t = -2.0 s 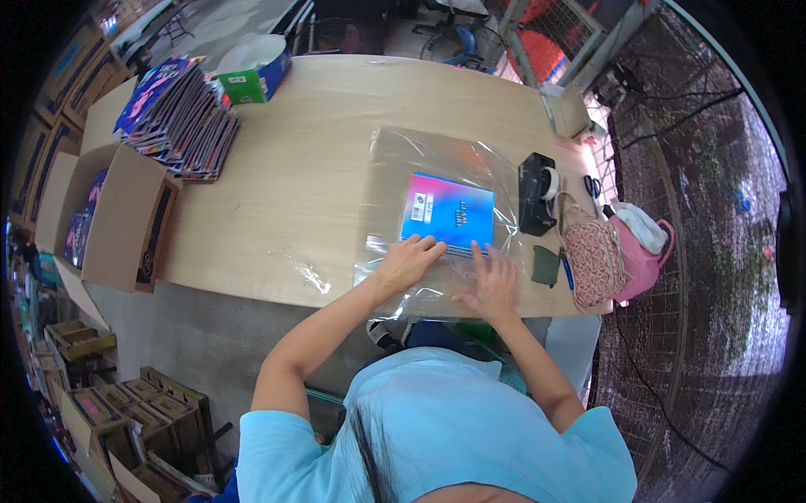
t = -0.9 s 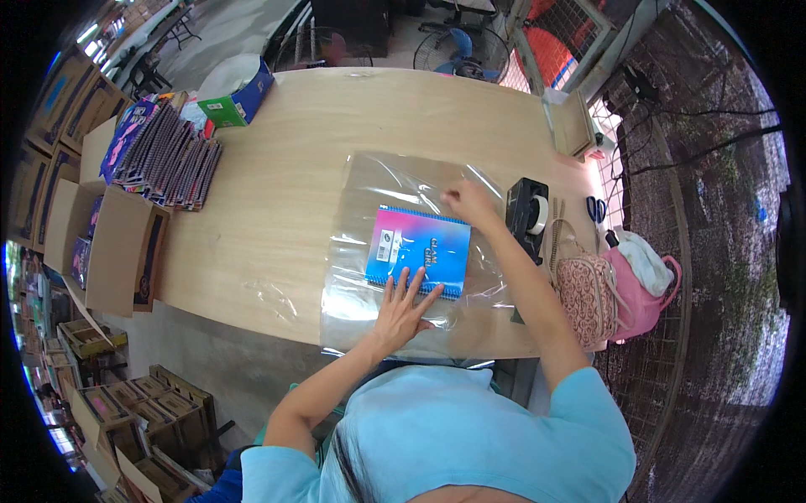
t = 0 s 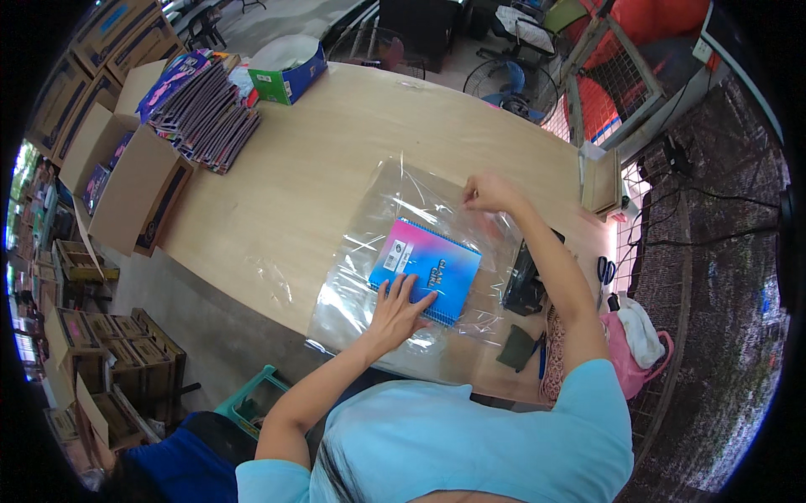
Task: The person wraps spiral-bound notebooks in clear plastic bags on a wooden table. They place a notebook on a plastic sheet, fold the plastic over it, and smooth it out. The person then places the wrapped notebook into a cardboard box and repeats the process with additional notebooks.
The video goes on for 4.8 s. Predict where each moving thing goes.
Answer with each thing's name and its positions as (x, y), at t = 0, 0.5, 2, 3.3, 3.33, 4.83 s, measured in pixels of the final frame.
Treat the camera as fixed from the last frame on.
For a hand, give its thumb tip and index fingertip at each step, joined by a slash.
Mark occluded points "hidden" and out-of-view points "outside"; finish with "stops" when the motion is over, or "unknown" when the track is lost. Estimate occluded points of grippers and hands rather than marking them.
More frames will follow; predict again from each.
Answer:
stack of spiral notebooks: (426, 270) (426, 270) (429, 269) (412, 265) (410, 265) (425, 284)
clear plastic sheet: (423, 264) (419, 277) (423, 275) (422, 271) (419, 271) (420, 290)
left hand: (426, 326)/(436, 293) (426, 325)/(440, 297) (400, 304)/(412, 283) (386, 297)/(397, 280) (387, 296)/(397, 279) (395, 327)/(363, 268)
right hand: (467, 208)/(466, 201) (435, 280)/(432, 278) (417, 316)/(423, 285) (515, 315)/(513, 317) (516, 316)/(514, 317) (440, 300)/(464, 273)

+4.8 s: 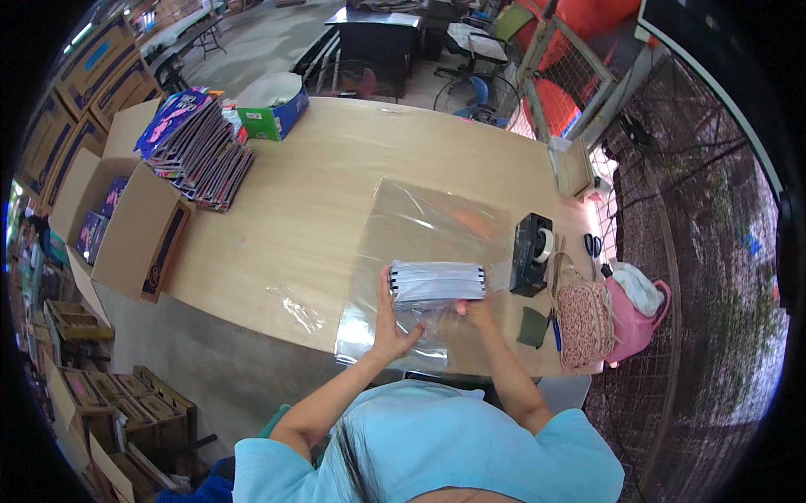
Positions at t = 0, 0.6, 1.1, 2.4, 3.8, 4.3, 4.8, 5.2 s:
stack of spiral notebooks: (437, 284) (434, 289) (435, 282) (433, 273) (433, 274) (435, 274) (433, 267) (433, 278)
clear plastic sheet: (437, 287) (434, 289) (435, 282) (431, 271) (433, 274) (435, 273) (433, 267) (433, 278)
left hand: (421, 326)/(383, 276) (394, 316)/(407, 286) (376, 307)/(428, 297) (433, 317)/(439, 282) (425, 301)/(436, 263) (434, 289)/(432, 261) (427, 291)/(413, 263) (420, 275)/(410, 240)
right hand: (451, 298)/(467, 270) (497, 291)/(485, 280) (454, 284)/(456, 278) (573, 215)/(576, 212) (456, 270)/(476, 209) (479, 282)/(486, 249) (458, 276)/(467, 268) (454, 269)/(455, 248)

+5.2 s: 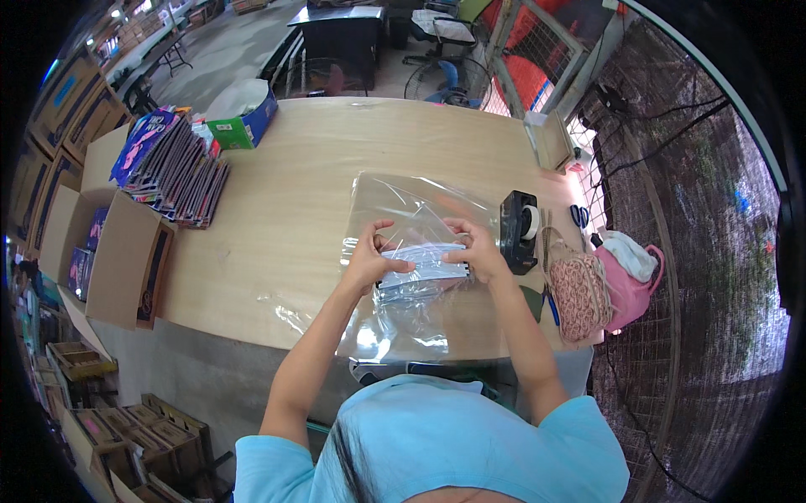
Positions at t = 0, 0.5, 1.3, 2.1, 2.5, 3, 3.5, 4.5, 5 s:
stack of spiral notebooks: (423, 268) (426, 273) (433, 268) (429, 267) (430, 267) (442, 269) (418, 280) (421, 285) (417, 288)
clear plastic sheet: (423, 268) (427, 273) (431, 268) (428, 267) (429, 267) (444, 269) (418, 281) (422, 287) (417, 288)
left hand: (410, 267)/(396, 232) (411, 280)/(412, 275) (415, 289)/(423, 249) (416, 285)/(422, 247) (425, 287)/(427, 244) (419, 284)/(389, 229) (386, 307)/(371, 248) (394, 267)/(411, 247) (389, 306)/(399, 290)
right hand: (444, 256)/(442, 235) (438, 298)/(434, 292) (530, 244)/(530, 251) (488, 282)/(484, 288) (423, 286)/(432, 296) (429, 312)/(421, 291) (455, 300)/(460, 265) (455, 331)/(450, 329) (450, 306)/(444, 287)

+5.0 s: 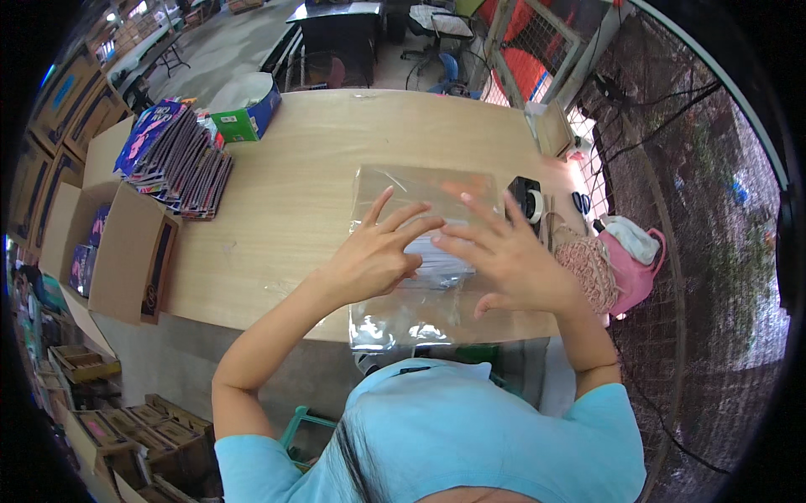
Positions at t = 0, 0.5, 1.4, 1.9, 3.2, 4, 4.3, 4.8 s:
left hand: (402, 284)/(413, 267) (374, 260)/(362, 250) (395, 309)/(431, 273) (386, 314)/(441, 277) (391, 315)/(416, 271) (392, 313)/(420, 272) (397, 302)/(424, 269) (425, 215)/(416, 184)
right hand: (464, 280)/(458, 261) (429, 283)/(428, 262) (490, 249)/(483, 240) (423, 263)/(424, 254) (538, 226)/(538, 231) (434, 251)/(452, 187) (414, 249)/(421, 181) (454, 255)/(466, 227)

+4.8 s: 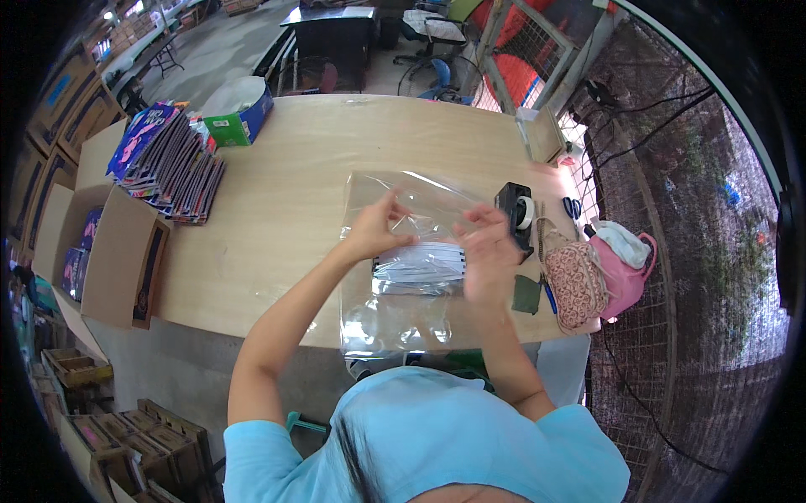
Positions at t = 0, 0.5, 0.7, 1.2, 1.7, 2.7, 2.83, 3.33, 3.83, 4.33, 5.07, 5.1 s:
stack of spiral notebooks: (419, 267) (426, 270) (426, 269) (424, 261) (427, 261) (426, 263) (429, 261) (431, 259) (430, 257) (433, 255) (173, 145) (145, 146)
clear plastic sheet: (419, 258) (426, 267) (426, 264) (424, 259) (427, 260) (426, 263) (429, 261) (431, 259) (430, 257) (433, 255) (173, 145) (145, 146)
left hand: (421, 224)/(413, 193) (427, 278)/(421, 226) (414, 290)/(399, 258) (409, 253)/(395, 254) (406, 258)/(408, 253) (411, 285)/(424, 241) (417, 279)/(435, 226) (414, 277)/(423, 233) (412, 275)/(423, 230) (430, 274)/(423, 235) (139, 257)/(108, 251) (122, 262)/(95, 257)
right hand: (449, 263)/(462, 236) (438, 296)/(460, 258) (444, 267)/(453, 256) (445, 248)/(452, 245) (446, 252)/(445, 230) (430, 294)/(422, 286) (433, 295)/(423, 285) (525, 239)/(523, 243) (492, 273)/(486, 275) (431, 284)/(439, 292) (166, 170)/(199, 95) (138, 172)/(154, 103)

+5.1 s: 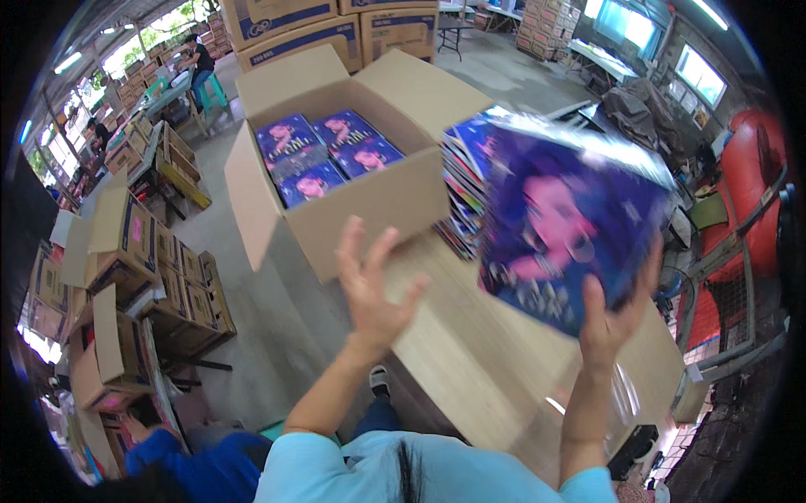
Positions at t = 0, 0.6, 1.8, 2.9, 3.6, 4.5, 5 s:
stack of spiral notebooks: (573, 220) (340, 125) (336, 115) hidden hidden hidden hidden
clear plastic sheet: (573, 220) (340, 125) (336, 115) hidden hidden hidden hidden
stack of spiral notebooks: (476, 141) (476, 141) (502, 154) (577, 405) (597, 445) (591, 448) (589, 440)
left hand: (424, 275)/(393, 230) (292, 174)/(284, 167) (487, 124)/(470, 140) (564, 408)/(596, 372) (590, 462)/(599, 407) (573, 459)/(580, 419) (582, 452)/(574, 418)
right hand: (591, 276)/(647, 234) (356, 148)/(332, 117) (521, 154)/(516, 156) (604, 421)/(602, 401) (592, 469)/(621, 437) (598, 474)/(617, 446) (597, 453)/(596, 441)

